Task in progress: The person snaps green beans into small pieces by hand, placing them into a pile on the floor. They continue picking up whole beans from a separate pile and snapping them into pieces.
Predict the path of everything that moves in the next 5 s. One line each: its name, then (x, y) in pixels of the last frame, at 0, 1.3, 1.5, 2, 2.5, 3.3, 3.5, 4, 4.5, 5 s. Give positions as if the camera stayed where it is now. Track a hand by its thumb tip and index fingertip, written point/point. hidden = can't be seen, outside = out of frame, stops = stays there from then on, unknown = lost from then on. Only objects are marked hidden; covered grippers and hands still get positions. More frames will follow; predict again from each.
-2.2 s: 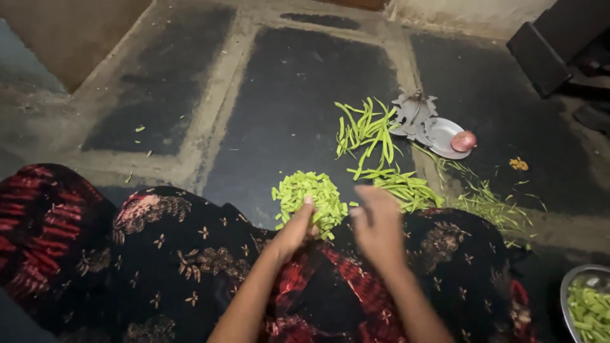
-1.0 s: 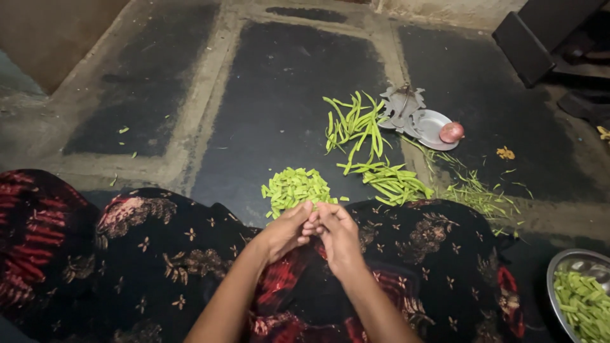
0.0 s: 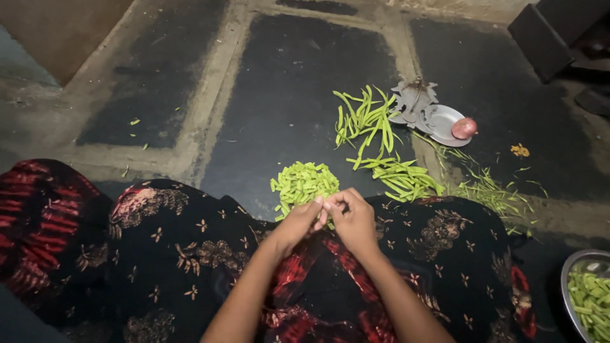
small bunch of green beans: hidden hidden hidden (397, 161) (334, 198) (321, 214) (319, 216) (296, 204) (319, 221) (328, 225)
left hand: (320, 198)/(322, 223) (305, 195)/(306, 189) (314, 201)/(311, 186) (311, 189)/(310, 187) (335, 203)/(326, 180) (326, 205)/(325, 202) (325, 198)/(327, 199) (294, 184)/(304, 187) (320, 210)/(324, 205) (325, 213)/(323, 219)
right hand: (327, 205)/(330, 204) (400, 173)/(397, 164) (376, 177)/(371, 162) (400, 154)/(401, 149) (357, 194)/(350, 192) (335, 209)/(328, 210) (332, 209)/(325, 210) (372, 200)/(365, 203) (378, 197)/(378, 182) (335, 214)/(331, 208)

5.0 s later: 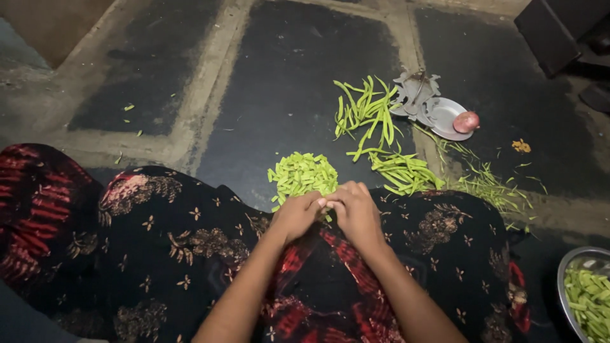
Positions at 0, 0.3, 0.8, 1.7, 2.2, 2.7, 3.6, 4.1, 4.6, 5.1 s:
small bunch of green beans: (325, 213) (322, 211) (327, 206) (318, 218) (315, 208) (326, 216) (324, 209) (325, 212) (316, 212) (309, 204)
left hand: (322, 202)/(320, 208) (322, 194)/(325, 208) (322, 194)/(325, 210) (306, 184)/(311, 202) (314, 196)/(316, 207) (324, 205)/(323, 215) (322, 198)/(322, 211) (317, 195)/(324, 214) (309, 189)/(317, 204) (310, 193)/(313, 195)
right hand: (333, 202)/(328, 196) (332, 199)/(331, 195) (350, 186)/(348, 184) (314, 215)/(315, 211) (451, 164)/(456, 161) (325, 208)/(322, 198) (351, 190)/(349, 186) (327, 202)/(330, 198) (306, 219)/(311, 215) (455, 177)/(448, 170)

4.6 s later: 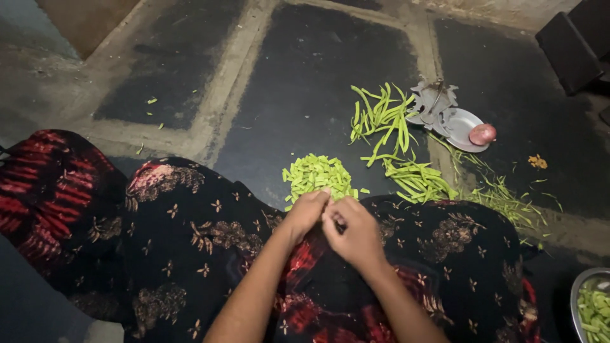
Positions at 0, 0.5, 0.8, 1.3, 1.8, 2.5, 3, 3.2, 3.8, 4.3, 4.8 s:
left hand: (327, 189)/(334, 204) (328, 193)/(330, 195) (326, 199)/(330, 193) (337, 202)/(334, 210) (336, 187)/(336, 206) (331, 186)/(334, 210) (329, 189)/(330, 211) (326, 183)/(330, 205) (328, 202)/(328, 189) (339, 200)/(335, 208) (335, 192)/(337, 205)
right hand: (325, 218)/(330, 214) (472, 188)/(466, 180) (369, 196)/(370, 178) (345, 207)/(345, 203) (347, 199)/(343, 199) (345, 198)/(345, 190) (335, 205)/(335, 203) (342, 209)/(341, 207) (404, 193)/(404, 178) (348, 205)/(343, 198) (342, 199)/(341, 195)

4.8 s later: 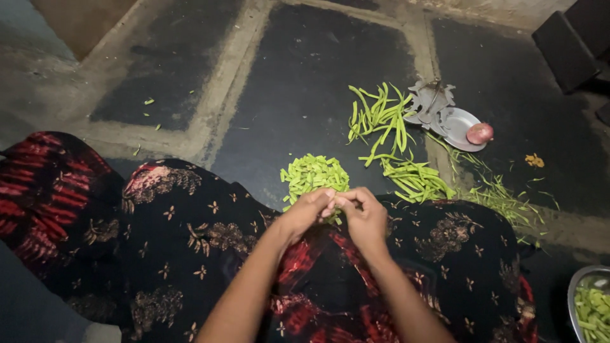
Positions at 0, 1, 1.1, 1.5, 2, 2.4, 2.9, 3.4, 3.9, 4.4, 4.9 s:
small bunch of green beans: (335, 209) (329, 196) (330, 196) (329, 208) hidden hidden hidden hidden hidden hidden hidden
handful of whole green beans: hidden hidden hidden hidden hidden hidden hidden (433, 167) (434, 167) (414, 124) (335, 191)
left hand: (332, 193)/(334, 205) (328, 189)/(329, 193) (325, 192)/(328, 194) (327, 211)/(324, 214) (321, 192)/(318, 194) (317, 174)/(317, 170) (318, 174)/(317, 174) (317, 172)/(315, 171) (322, 176)/(318, 174) (326, 172)/(317, 166) (322, 168)/(328, 185)
right hand: (339, 199)/(337, 196) (333, 192)/(337, 179) (335, 194)/(335, 181) (335, 206)/(335, 205) (404, 167)/(403, 169) (429, 183)/(430, 175) (408, 185)/(409, 178) (442, 164)/(442, 161) (446, 164)/(447, 161) (436, 135)/(436, 119) (344, 183)/(343, 177)

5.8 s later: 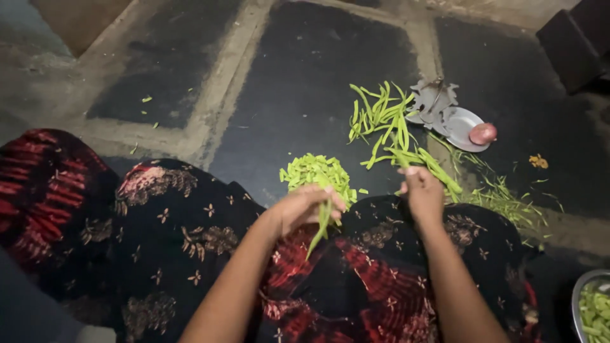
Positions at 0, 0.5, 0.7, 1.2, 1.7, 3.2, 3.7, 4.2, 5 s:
handful of whole green beans: (323, 217) (302, 197) (303, 197) (318, 192) (353, 177) (351, 187) (341, 196) (336, 168) (371, 168)
left hand: (331, 188)/(338, 205) (321, 170)/(322, 175) (324, 178)/(328, 185) (345, 180)/(348, 189) (380, 192)/(372, 203) (371, 199)/(362, 215) (364, 178)/(365, 187) (356, 162)/(355, 173) (373, 181)/(363, 178)
right hand: (411, 169)/(402, 172) (336, 198)/(329, 205) (351, 196)/(349, 191) (347, 198)/(347, 197) (340, 226)/(338, 212) (364, 177)/(360, 176) (374, 175)/(379, 173) (497, 169)/(508, 158) (383, 162)/(385, 160)

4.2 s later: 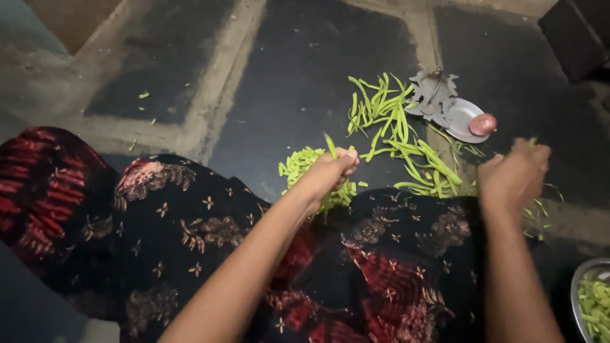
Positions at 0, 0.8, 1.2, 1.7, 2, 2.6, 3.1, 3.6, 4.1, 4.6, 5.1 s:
handful of whole green beans: (334, 162) (368, 161) (329, 170) (346, 172) (371, 186) hidden hidden hidden hidden hidden hidden
long curved green bean: hidden hidden (381, 192) (379, 196) (379, 196) (371, 209) (405, 187) (386, 174) (389, 176) stops
whole green bean: hidden hidden hidden hidden hidden hidden hidden hidden (378, 197) (326, 187) (341, 208)
left hand: (353, 156)/(353, 166) (371, 174)/(361, 171) (319, 121)/(321, 137) (346, 132)/(343, 141) (369, 146)/(358, 151) (310, 167)/(313, 167) (316, 184)/(300, 192) (323, 236)/(307, 225) (332, 179)/(333, 189) (301, 171)/(307, 171) (335, 195)/(338, 208)
right hand: (496, 159)/(507, 148) (380, 154)/(382, 152) (414, 159)/(418, 155) (417, 154)/(418, 149) (366, 177)/(367, 175) (378, 210)/(374, 206) (422, 184)/(423, 181) (414, 178)/(412, 166) (363, 169)/(363, 152) (352, 201)/(346, 205) (365, 211)/(359, 214)

